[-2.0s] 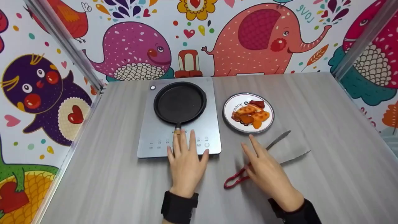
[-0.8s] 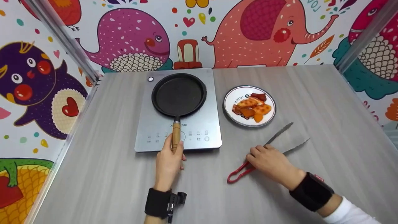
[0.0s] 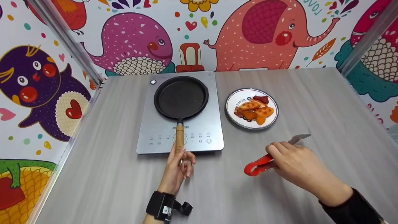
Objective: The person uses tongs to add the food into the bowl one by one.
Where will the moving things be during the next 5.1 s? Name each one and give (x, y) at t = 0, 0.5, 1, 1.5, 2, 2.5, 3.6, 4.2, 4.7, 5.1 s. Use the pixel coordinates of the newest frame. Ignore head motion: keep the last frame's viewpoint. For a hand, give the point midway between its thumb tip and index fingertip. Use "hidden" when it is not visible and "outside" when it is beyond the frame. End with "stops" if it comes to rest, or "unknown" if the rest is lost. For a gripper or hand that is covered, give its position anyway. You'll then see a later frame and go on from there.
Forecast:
red-handled metal tongs: (277, 157) (296, 143) (301, 138) (290, 116) (286, 101) (286, 98) (279, 100) (279, 100) (282, 98) (285, 97)
brown chicken drumstick: (248, 115) (248, 115) (248, 115) (248, 115) (248, 115) (248, 115) (248, 115) (248, 115) (247, 109) (247, 106)
right hand: (273, 160) (288, 146) (294, 137) (281, 119) (279, 100) (279, 97) (273, 100) (273, 101) (275, 100) (277, 98)

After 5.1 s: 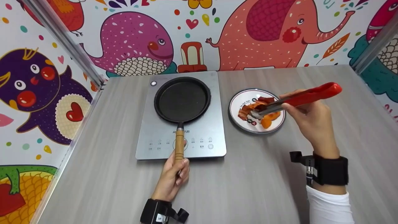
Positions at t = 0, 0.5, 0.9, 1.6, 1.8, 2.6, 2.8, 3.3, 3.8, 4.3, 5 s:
red-handled metal tongs: (293, 101) (292, 99) (285, 97) (257, 96) (247, 95) (211, 97) (208, 97) (198, 102) (194, 103) stops
brown chicken drumstick: (251, 110) (243, 105) (234, 101) (203, 99) (194, 99) (172, 100) (170, 99) (166, 105) stops
right hand: (284, 102) (285, 98) (277, 97) (249, 96) (238, 96) (205, 98) (202, 98) (192, 103) (188, 106) stops

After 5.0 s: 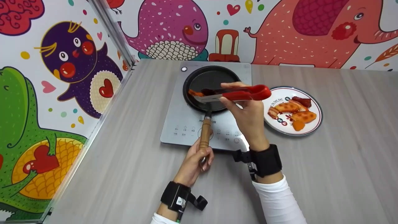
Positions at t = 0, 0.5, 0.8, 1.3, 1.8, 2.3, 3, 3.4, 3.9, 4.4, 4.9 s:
red-handled metal tongs: (231, 94) (236, 94) (243, 96) (265, 98) (292, 101) (325, 101) (332, 99) (338, 98) (335, 99) (322, 98) (315, 98)
right hand: (224, 95) (231, 94) (237, 96) (258, 97) (287, 98) (321, 96) (332, 95) (339, 94) (336, 94) (323, 94) (315, 95)

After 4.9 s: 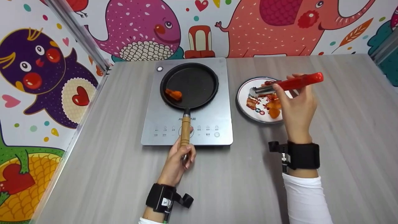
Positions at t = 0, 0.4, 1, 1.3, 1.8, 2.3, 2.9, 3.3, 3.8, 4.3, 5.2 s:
red-handled metal tongs: (284, 85) (283, 86) (290, 85) (292, 86) (292, 86) (294, 85) (292, 79) (280, 80) (251, 77) (231, 78) (203, 78)
orange grilled chicken wing: (264, 93) (262, 90) (261, 88) (259, 89) (261, 87) (261, 86) (246, 77) (234, 75) (209, 72) (193, 75) (168, 78)
right hand: (284, 83) (283, 84) (286, 83) (288, 84) (288, 84) (289, 83) (285, 78) (271, 78) (242, 76) (223, 78) (195, 79)

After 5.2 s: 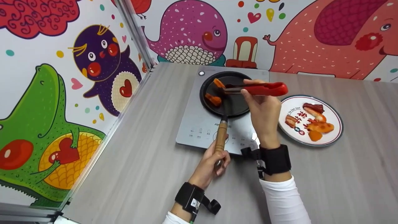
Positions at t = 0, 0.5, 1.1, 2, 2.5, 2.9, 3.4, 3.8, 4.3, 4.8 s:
red-handled metal tongs: (252, 89) (247, 88) (249, 88) (254, 86) (257, 86) (262, 85) (263, 85) (263, 86) (269, 89) (289, 92)
right hand: (244, 89) (238, 89) (241, 88) (248, 86) (252, 85) (258, 84) (260, 85) (261, 84) (267, 87) (287, 89)

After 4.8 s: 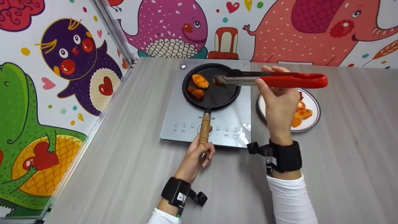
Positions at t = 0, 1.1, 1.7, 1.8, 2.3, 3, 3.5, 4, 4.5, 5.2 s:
red-handled metal tongs: (267, 80) (325, 83) (327, 86) (326, 86) (326, 86) (316, 87) (316, 87) (318, 86) (323, 84) (317, 82)
dark red meat slice: (300, 95) (300, 95) (300, 95) (300, 95) (300, 95) (292, 95) (291, 94) (291, 92) (297, 88) (291, 78)
right hand: (265, 77) (324, 78) (325, 82) (324, 83) (325, 83) (315, 84) (314, 84) (317, 83) (320, 81) (314, 78)

